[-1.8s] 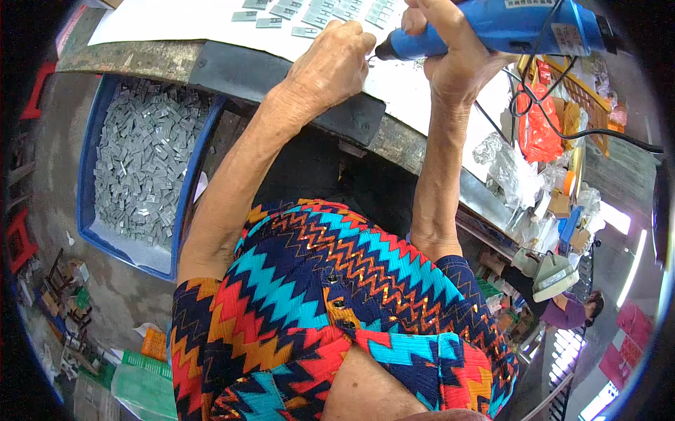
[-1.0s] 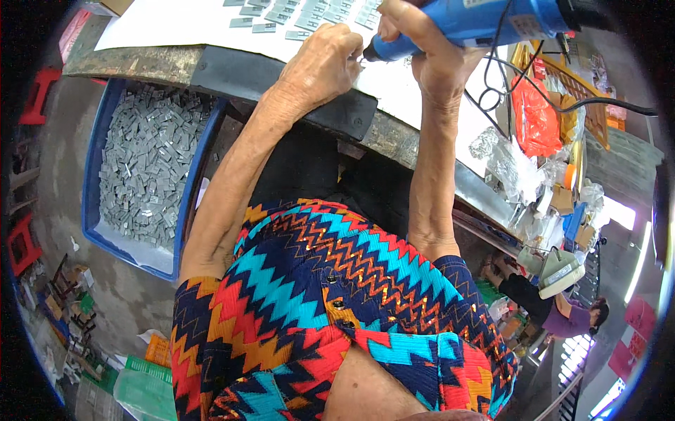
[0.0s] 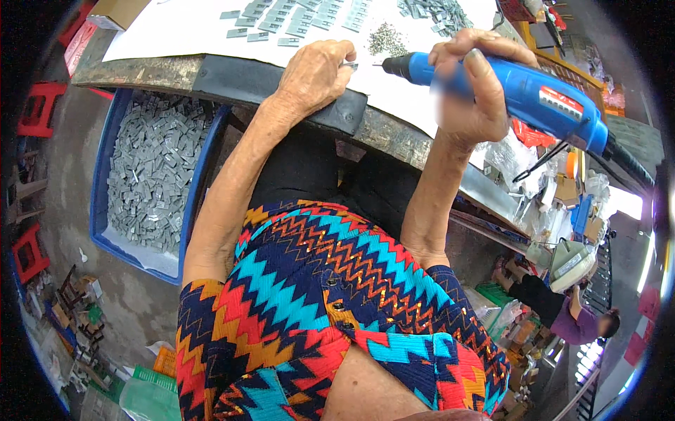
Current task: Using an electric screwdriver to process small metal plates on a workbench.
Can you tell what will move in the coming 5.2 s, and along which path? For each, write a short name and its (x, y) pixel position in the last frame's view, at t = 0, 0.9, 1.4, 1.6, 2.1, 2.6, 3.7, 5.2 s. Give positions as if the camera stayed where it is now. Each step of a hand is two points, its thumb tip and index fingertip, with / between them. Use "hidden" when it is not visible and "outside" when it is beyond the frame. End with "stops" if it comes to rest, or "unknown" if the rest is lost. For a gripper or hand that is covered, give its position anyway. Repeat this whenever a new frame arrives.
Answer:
blue electric screwdriver: (504, 89) (483, 71) (490, 78) (490, 72) (489, 80) (492, 87) (493, 95) (483, 118)
small gray metal plate: (350, 65) (179, 114) (184, 120) (180, 123) (182, 126) (179, 126) (183, 122) (343, 96)
left hand: (349, 68)/(346, 59) (173, 120)/(175, 116) (182, 130)/(181, 122) (179, 131)/(178, 123) (175, 133)/(178, 125) (171, 133)/(177, 128) (175, 127)/(180, 123) (340, 94)/(350, 92)
right hand: (479, 69)/(494, 40) (453, 39)/(470, 34) (487, 52)/(490, 44) (487, 50)/(497, 45) (491, 55)/(495, 51) (496, 62)/(497, 57) (492, 72)/(492, 61) (484, 92)/(487, 88)

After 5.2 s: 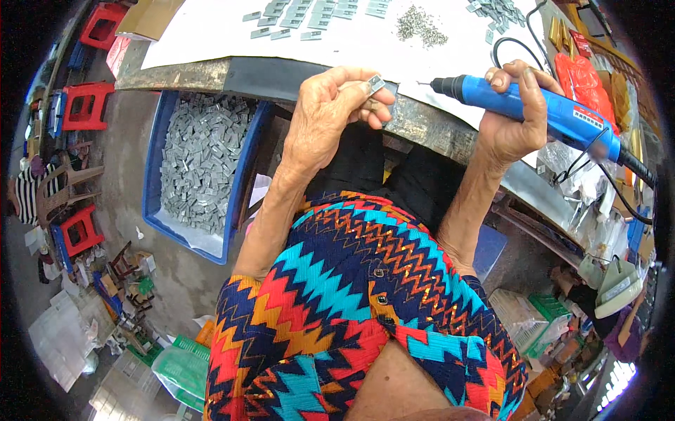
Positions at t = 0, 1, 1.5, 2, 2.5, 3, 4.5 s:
blue electric screwdriver: (529, 107) (537, 113) (534, 108) (537, 135) (539, 148) (541, 149) (551, 140)
small gray metal plate: (374, 85) (270, 86) hidden hidden hidden hidden hidden
left hand: (369, 83)/(383, 80) (257, 87)/(269, 76) (330, 91)/(339, 78) (379, 80)/(398, 84) (374, 82)/(396, 92) (379, 86)/(400, 96) (375, 21)/(379, 13)
right hand: (528, 76)/(532, 72) (538, 85)/(545, 73) (538, 84)/(547, 58) (543, 115)/(562, 75) (554, 140)/(563, 81) (559, 140)/(565, 86) (561, 120)/(574, 91)

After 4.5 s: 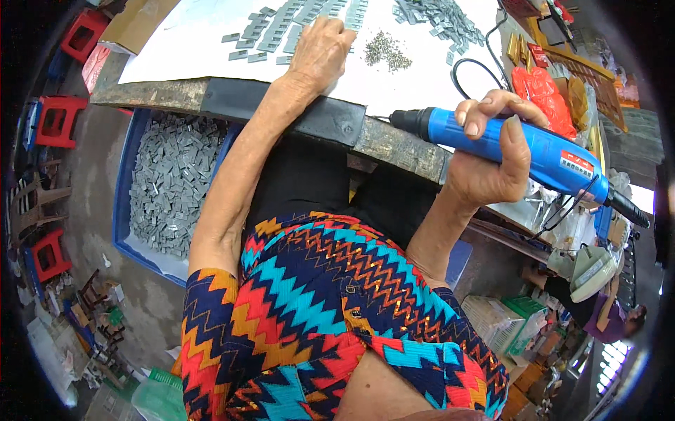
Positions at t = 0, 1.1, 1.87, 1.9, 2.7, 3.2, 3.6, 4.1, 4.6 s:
blue electric screwdriver: (506, 145) (423, 16) (424, 15) (422, 14) (404, 16) (390, 11) (403, 17) (418, 24) (470, 47)
left hand: (342, 46)/(347, 38) (351, 77)/(349, 70) (351, 76)/(350, 69) (351, 76)/(350, 69) (349, 77)/(346, 72) stops
right hand: (514, 127)/(526, 101) outside outside outside (355, 3)/(363, 2) outside (355, 6)/(358, 5) (354, 25)/(365, 21) (398, 39)/(429, 14)

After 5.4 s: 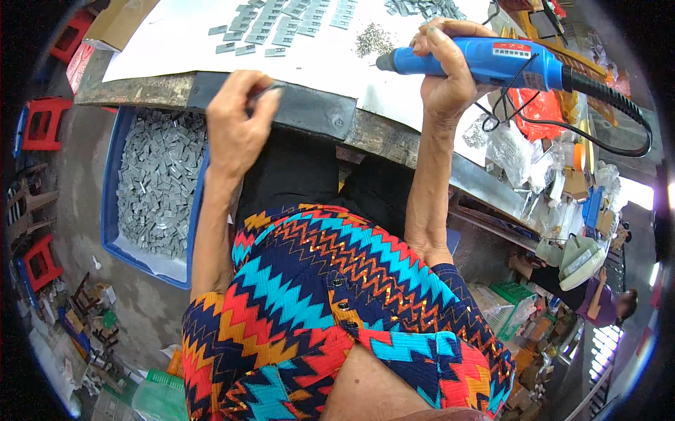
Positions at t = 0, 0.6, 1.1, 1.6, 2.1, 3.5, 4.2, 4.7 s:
blue electric screwdriver: (480, 60) (469, 60) (482, 93) (486, 105) (485, 109) (497, 120) stops
small gray metal plate: (274, 88) (148, 161) hidden hidden hidden hidden hidden hidden
left hand: (274, 91)/(268, 87) (152, 160)/(147, 154) (317, 112)/(309, 89) (341, 100)/(335, 96) (344, 103)/(340, 97) (347, 102)/(354, 100) (348, 97)/(358, 99) (349, 92)/(359, 105)
right hand: (435, 37)/(446, 25) (436, 31)/(450, 22) (505, 71)/(516, 56) (512, 89)/(525, 71) (509, 93)/(525, 74) (511, 107)/(528, 72) stops

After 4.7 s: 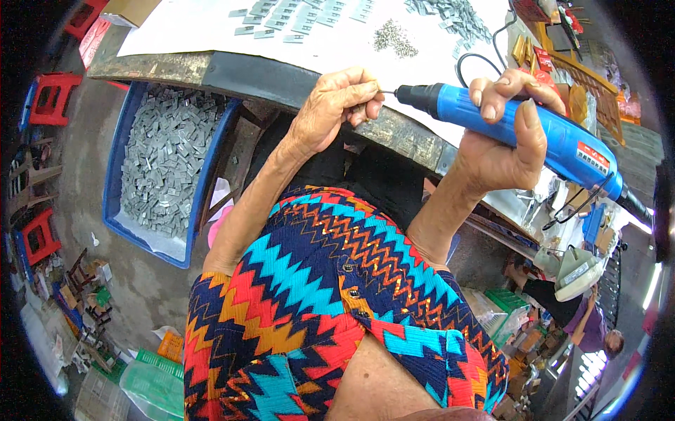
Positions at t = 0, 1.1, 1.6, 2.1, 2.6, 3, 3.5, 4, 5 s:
blue electric screwdriver: (515, 122) (521, 107) (514, 70) (509, 81) (483, 33) (475, 47) (491, 63) (464, 22) (442, 2)
small gray metal plate: (293, 39) (293, 39) (293, 39) (293, 39) (299, 40) (303, 40) (335, 57) (355, 57) (356, 57)
left hand: (373, 84)/(381, 98) (330, 84)/(334, 73) (317, 102)/(323, 88) (328, 76)/(329, 68) (299, 43)/(300, 34) (301, 49)/(303, 31) (331, 56)/(330, 51) (351, 57)/(350, 48) (350, 56)/(350, 49)
right hand: (531, 114)/(545, 84) (554, 125)/(558, 81) (526, 81)/(534, 65) (519, 71)/(536, 47) (473, 16)/outside (453, 30)/(465, 3) (469, 35)/(480, 24) outside outside

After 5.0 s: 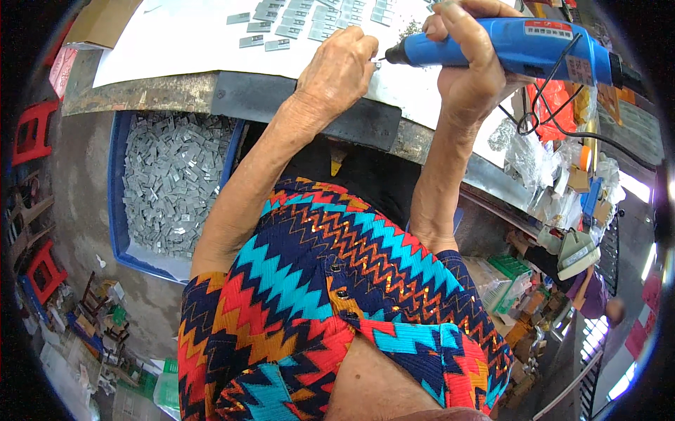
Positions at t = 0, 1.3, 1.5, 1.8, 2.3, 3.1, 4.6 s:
blue electric screwdriver: (504, 45) (490, 26) (488, 37) (479, 24) (475, 65) (484, 114) (521, 168)
small gray metal plate: (377, 64) (376, 63) (377, 69) (374, 66) (376, 67) (379, 69) (370, 80)
left hand: (369, 63)/(368, 55) (369, 63)/(365, 54) (370, 71)/(368, 59) (368, 67)/(366, 58) (371, 70)/(369, 65) (371, 71)/(373, 63) (357, 79)/(363, 75)
right hand: (500, 39)/(506, 23) (441, 13)/(465, 0) (428, 26)/(457, 18) (415, 17)/(439, 9) (430, 50)/(454, 30) (428, 89)/(467, 72) (492, 147)/(524, 133)

